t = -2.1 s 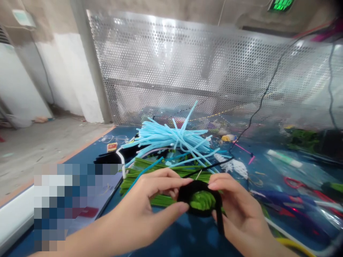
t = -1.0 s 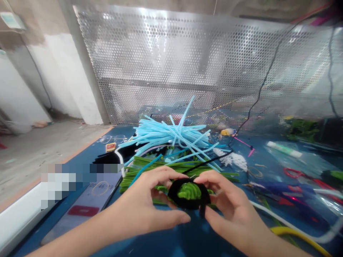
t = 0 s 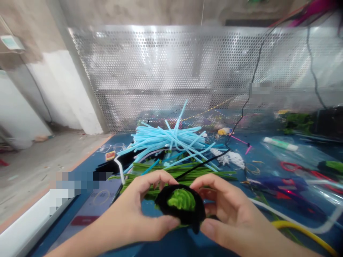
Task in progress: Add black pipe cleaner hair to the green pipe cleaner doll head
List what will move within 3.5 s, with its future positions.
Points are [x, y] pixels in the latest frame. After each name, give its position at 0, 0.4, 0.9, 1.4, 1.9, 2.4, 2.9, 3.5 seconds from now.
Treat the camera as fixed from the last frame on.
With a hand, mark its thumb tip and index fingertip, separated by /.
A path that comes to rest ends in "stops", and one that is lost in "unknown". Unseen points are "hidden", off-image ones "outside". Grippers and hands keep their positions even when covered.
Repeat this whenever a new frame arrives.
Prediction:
green and blue pipe cleaner doll with black hair: [181, 204] [187, 210] [189, 202] [189, 204] [185, 205] [178, 199] [177, 202] [176, 206]
left hand: [176, 220]/[175, 189] [183, 227]/[183, 202] [182, 207]/[188, 194] [186, 208]/[186, 194] [185, 207]/[183, 196] [174, 200]/[174, 187] [175, 204]/[174, 191] [174, 204]/[175, 192]
right hand: [202, 224]/[192, 193] [196, 226]/[196, 199] [191, 206]/[185, 189] [192, 207]/[187, 195] [191, 215]/[182, 190] [190, 208]/[188, 197] [190, 220]/[189, 205] [189, 224]/[190, 216]

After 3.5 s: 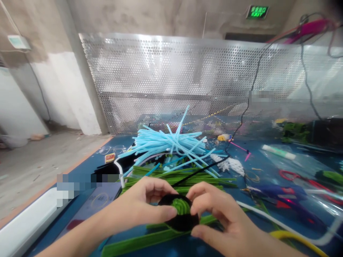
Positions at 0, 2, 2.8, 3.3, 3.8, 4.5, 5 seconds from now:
green and blue pipe cleaner doll with black hair: [180, 212] [181, 200] [175, 198] [187, 210] [190, 210] [192, 210] [182, 196]
blue hot glue gun: [283, 196] [283, 196] [299, 190] [299, 198] [288, 198] [274, 182] [332, 188]
left hand: [178, 210]/[177, 198] [181, 191]/[178, 185] [190, 217]/[185, 194] [198, 236]/[188, 215] [188, 224]/[185, 220] [176, 223]/[181, 223] [184, 212]/[184, 206]
right hand: [193, 231]/[194, 223] [300, 211]/[301, 203] [270, 196]/[298, 225] [266, 220]/[268, 204] [261, 217]/[261, 208] [259, 206]/[253, 189] [311, 189]/[318, 197]

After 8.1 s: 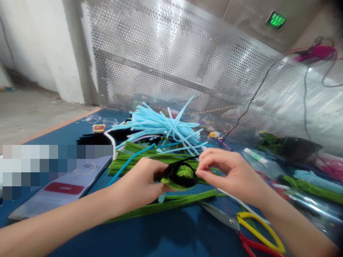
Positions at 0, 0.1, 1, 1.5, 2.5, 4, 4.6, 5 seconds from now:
green and blue pipe cleaner doll with black hair: [181, 176] [181, 178] [182, 187] [180, 186] [182, 181] [182, 189] [183, 192] [174, 179]
left hand: [176, 186]/[171, 190] [177, 188]/[172, 191] [172, 193]/[169, 196] [175, 195]/[170, 196] [174, 187]/[175, 187] [184, 189]/[171, 190] [188, 191]/[186, 186] [175, 166]/[172, 169]
right hand: [198, 172]/[201, 177] [200, 172]/[203, 177] [196, 192]/[199, 195] [197, 188]/[198, 192] [195, 182]/[199, 188] [194, 190]/[185, 178] [196, 195]/[188, 184] [194, 174]/[186, 167]

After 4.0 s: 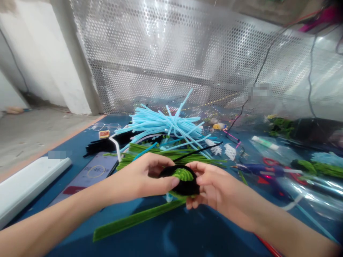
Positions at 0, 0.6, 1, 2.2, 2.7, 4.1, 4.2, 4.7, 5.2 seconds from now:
green and blue pipe cleaner doll with black hair: [181, 182] [182, 185] [175, 174] [178, 172] [172, 171] [181, 172] [173, 174] [170, 166] [175, 170]
left hand: [182, 182]/[172, 184] [186, 183]/[186, 179] [174, 161]/[173, 164] [177, 177]/[178, 166] [181, 198]/[185, 174] [185, 181]/[180, 164] [184, 186]/[180, 168] [173, 166]/[173, 167] [179, 178]/[172, 170]
right hand: [192, 181]/[184, 171] [196, 186]/[187, 176] [194, 167]/[185, 161] [186, 175]/[186, 159] [190, 191]/[189, 169] [180, 174]/[177, 167] [178, 175]/[179, 170] [181, 174]/[188, 178] [180, 175]/[177, 173]

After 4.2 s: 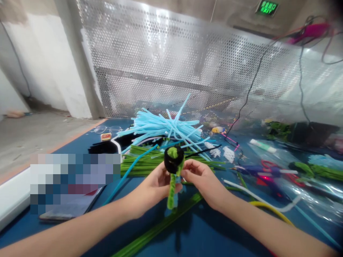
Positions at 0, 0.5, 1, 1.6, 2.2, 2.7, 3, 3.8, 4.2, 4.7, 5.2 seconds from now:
green and blue pipe cleaner doll with black hair: [174, 173] [170, 166] [176, 170] [171, 176] [168, 172] [171, 183] [175, 200] [178, 207] [161, 232] [161, 233] [159, 234]
long black pipe cleaner: [199, 153] [199, 153] [199, 153] [199, 153] [193, 158] [188, 141] [207, 173] [208, 196] [198, 200] [189, 199] [196, 209]
left hand: [185, 184]/[181, 168] [174, 166]/[173, 168] [179, 177]/[172, 170] [186, 189]/[174, 166] [175, 178]/[166, 180] [170, 193]/[171, 182] [167, 203]/[169, 190] [159, 214]/[170, 191] [145, 229]/[169, 198] [150, 230]/[169, 204] [147, 228]/[173, 203]
right hand: [179, 174]/[179, 170] [182, 174]/[189, 178] [181, 175]/[177, 173] [169, 195]/[166, 184] [186, 164]/[184, 154] [188, 148]/[183, 140] [200, 169]/[206, 177] [180, 232]/[201, 225] [169, 237]/[187, 229] [162, 229]/[180, 222] [195, 220]/[186, 228]

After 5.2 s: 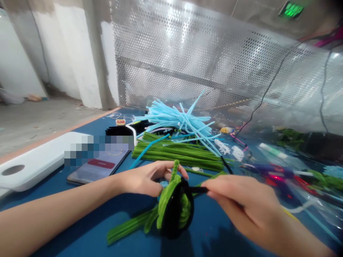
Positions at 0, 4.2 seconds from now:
green and blue pipe cleaner doll with black hair: [173, 204] [185, 171]
long black pipe cleaner: [209, 188] [244, 188]
left hand: [162, 198]/[187, 180] [178, 166]/[179, 160]
right hand: [214, 191]/[206, 195] [189, 244]/[189, 237]

